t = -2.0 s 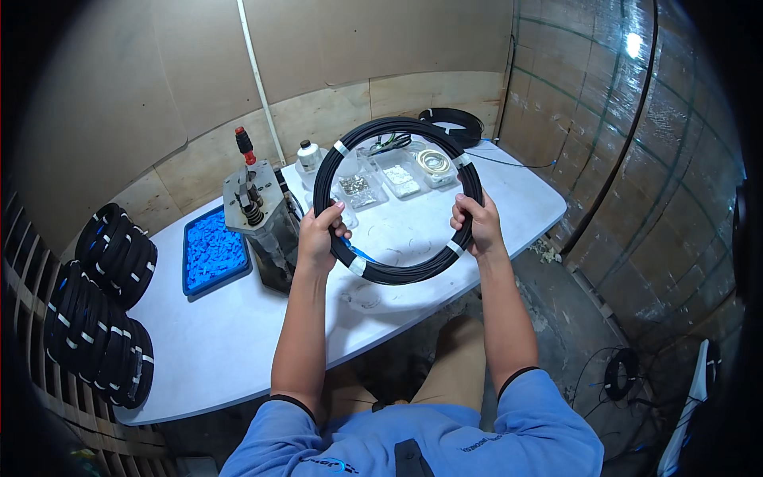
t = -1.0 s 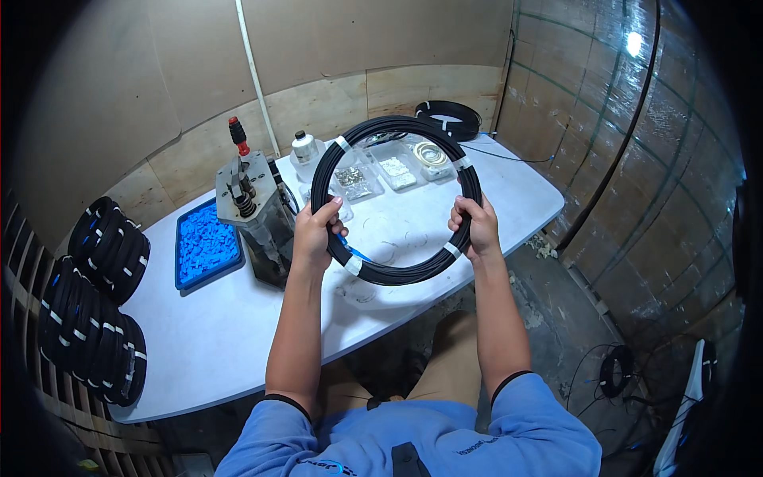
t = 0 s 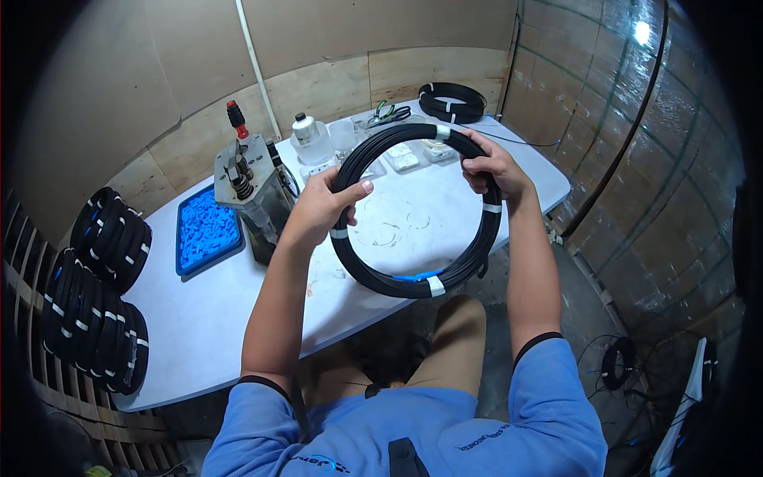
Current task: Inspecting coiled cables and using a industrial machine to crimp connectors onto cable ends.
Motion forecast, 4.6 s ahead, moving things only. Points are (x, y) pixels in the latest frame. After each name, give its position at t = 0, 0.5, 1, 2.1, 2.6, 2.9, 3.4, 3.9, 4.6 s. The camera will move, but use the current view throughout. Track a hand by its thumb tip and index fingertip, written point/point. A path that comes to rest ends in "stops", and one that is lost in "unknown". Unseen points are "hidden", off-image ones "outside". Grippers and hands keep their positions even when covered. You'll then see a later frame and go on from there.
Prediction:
black cable coil with white tape: (415, 210) (406, 192) (397, 181) (391, 176) (395, 175) (393, 174) (395, 176) (398, 179) (395, 204)
left hand: (369, 186)/(360, 187) (344, 188)/(335, 189) (337, 183)/(329, 185) (327, 179)/(319, 181) (331, 176)/(323, 180) (329, 174)/(322, 176) (331, 175)/(324, 178) (323, 171)/(330, 179) (341, 194)/(334, 185)
right hand: (467, 162)/(453, 141) (496, 184)/(467, 184) (496, 173)/(466, 174) (472, 181)/(453, 186) (472, 188)/(459, 185) (471, 190)/(455, 190) (475, 189)/(457, 188) (469, 179)/(465, 174) (478, 171)/(456, 168)

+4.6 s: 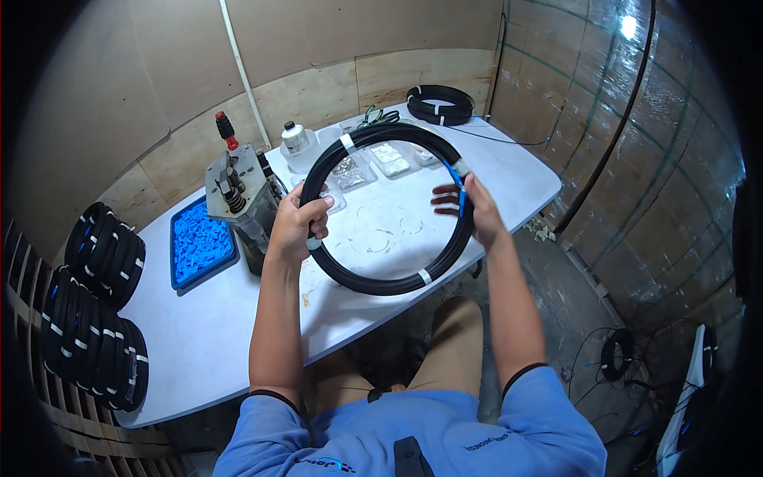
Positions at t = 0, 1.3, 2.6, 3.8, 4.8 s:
left hand: (333, 201)/(325, 192) (324, 194)/(319, 203) (307, 197)/(310, 181) (319, 203)/(314, 207) (325, 206)/(319, 209)
right hand: (470, 171)/(447, 169) (459, 184)/(452, 171) (473, 188)/(459, 166) (455, 187)/(451, 188) (447, 193)/(448, 199)

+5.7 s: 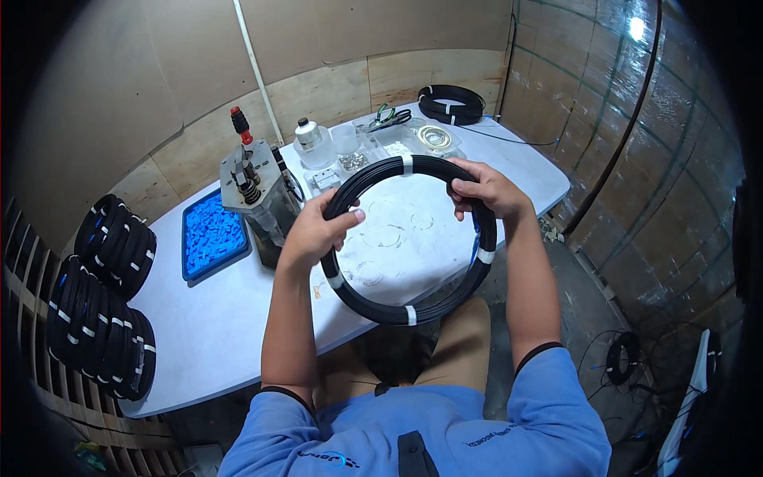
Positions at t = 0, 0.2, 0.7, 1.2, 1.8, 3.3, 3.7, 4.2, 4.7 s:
black cable coil with white tape: (409, 240) (402, 228) (379, 198) (381, 194) (399, 216) (362, 236) (269, 263) (131, 379) (56, 355)
left hand: (360, 214)/(356, 208) (347, 217)/(343, 208) (318, 205)/(315, 203) (326, 201)/(321, 203) (340, 202)/(339, 200) (279, 214)/(294, 208) (253, 302)/(222, 281) (159, 403)/(133, 385) unknown
right hand: (456, 178)/(439, 169) (451, 161)/(435, 149) (446, 200)/(444, 190) (448, 199)/(446, 185) (465, 189)/(455, 171) (446, 223)/(442, 194) (385, 226)/(375, 199) (248, 269)/(228, 230) (107, 267)/(100, 240)

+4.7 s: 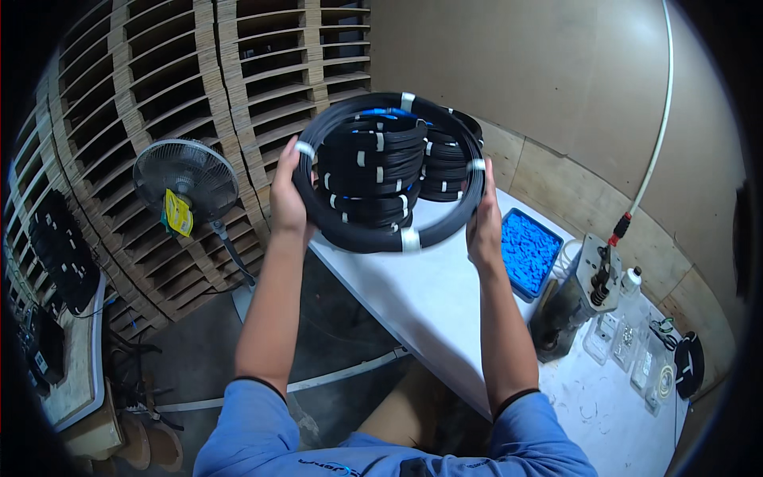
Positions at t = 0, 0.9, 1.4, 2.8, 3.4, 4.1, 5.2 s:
black cable coil with white tape: (389, 173) (377, 121) stops
left hand: (290, 148)/(305, 139) (322, 100)/(330, 110) (321, 110)/(326, 117) (327, 106)/(312, 105) (560, 316)/(562, 314) (603, 435)/(602, 432) (679, 353)/(667, 350)
right hand: (494, 199)/(486, 162) (430, 116)/(432, 114) (427, 119)/(429, 112) (431, 119)/(435, 113) (541, 332)/(545, 328) outside (688, 384)/(686, 399)

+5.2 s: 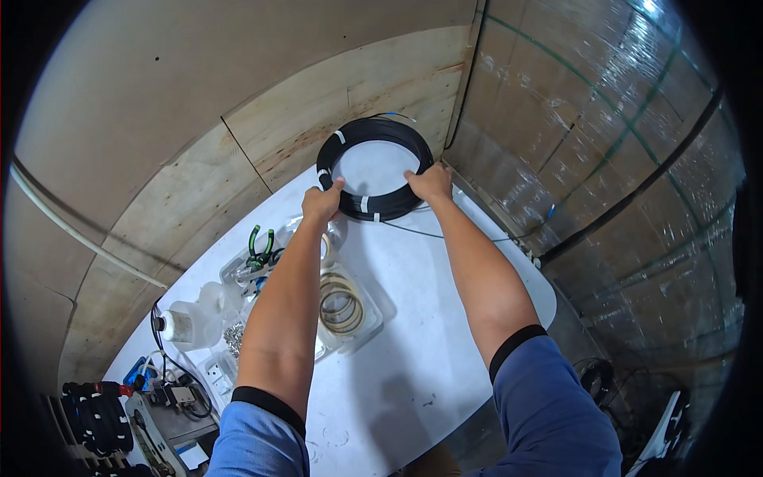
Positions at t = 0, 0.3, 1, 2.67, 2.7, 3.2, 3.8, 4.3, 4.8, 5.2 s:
black cable coil with loose blue-tipped ends: (374, 167) (376, 167) (284, 239) outside outside hidden (101, 460) outside outside (176, 473)
left hand: (341, 180)/(327, 193) (341, 189)/(336, 192) (206, 267)/(211, 289) (110, 442)/(124, 446) (111, 443)/(126, 449) (93, 458)/(113, 475) (111, 469)/(113, 456) (116, 476)/(108, 453) outside/(144, 468) unknown
right hand: (408, 171)/(434, 170) (411, 182)/(430, 175) (388, 286)/(428, 227) (178, 425)/(158, 376) (179, 425)/(156, 373) outside/(358, 443) (175, 460)/(168, 402) outside/(199, 429) outside/(245, 403) outside/(225, 411)

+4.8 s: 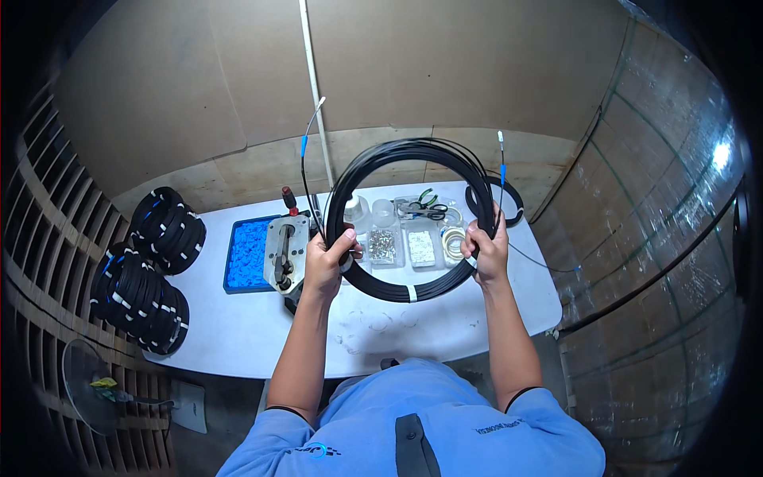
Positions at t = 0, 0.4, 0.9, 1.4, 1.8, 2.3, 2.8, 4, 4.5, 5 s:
black cable coil with loose blue-tipped ends: (409, 219) (394, 227) (365, 231) (393, 199) (400, 191) (403, 162) (412, 193) (388, 228) (419, 247) (428, 301)
left hand: (351, 231)/(348, 224) (337, 226)/(286, 191) (345, 184)/(349, 155) (340, 160)/(344, 123) (365, 179)/(348, 158) (347, 118)/(336, 131) (358, 170)/(356, 165) (344, 214)/(344, 200) (369, 236)/(366, 228) (389, 291)/(381, 278)
right hand: (470, 228)/(483, 199) (454, 233)/(466, 204) (420, 229)/(439, 195) (451, 215)/(472, 186) (484, 191)/(470, 208) (499, 192)/(507, 183) (477, 189)/(480, 184) (444, 224)/(447, 218) (471, 252)/(475, 246) (466, 309)/(471, 306)

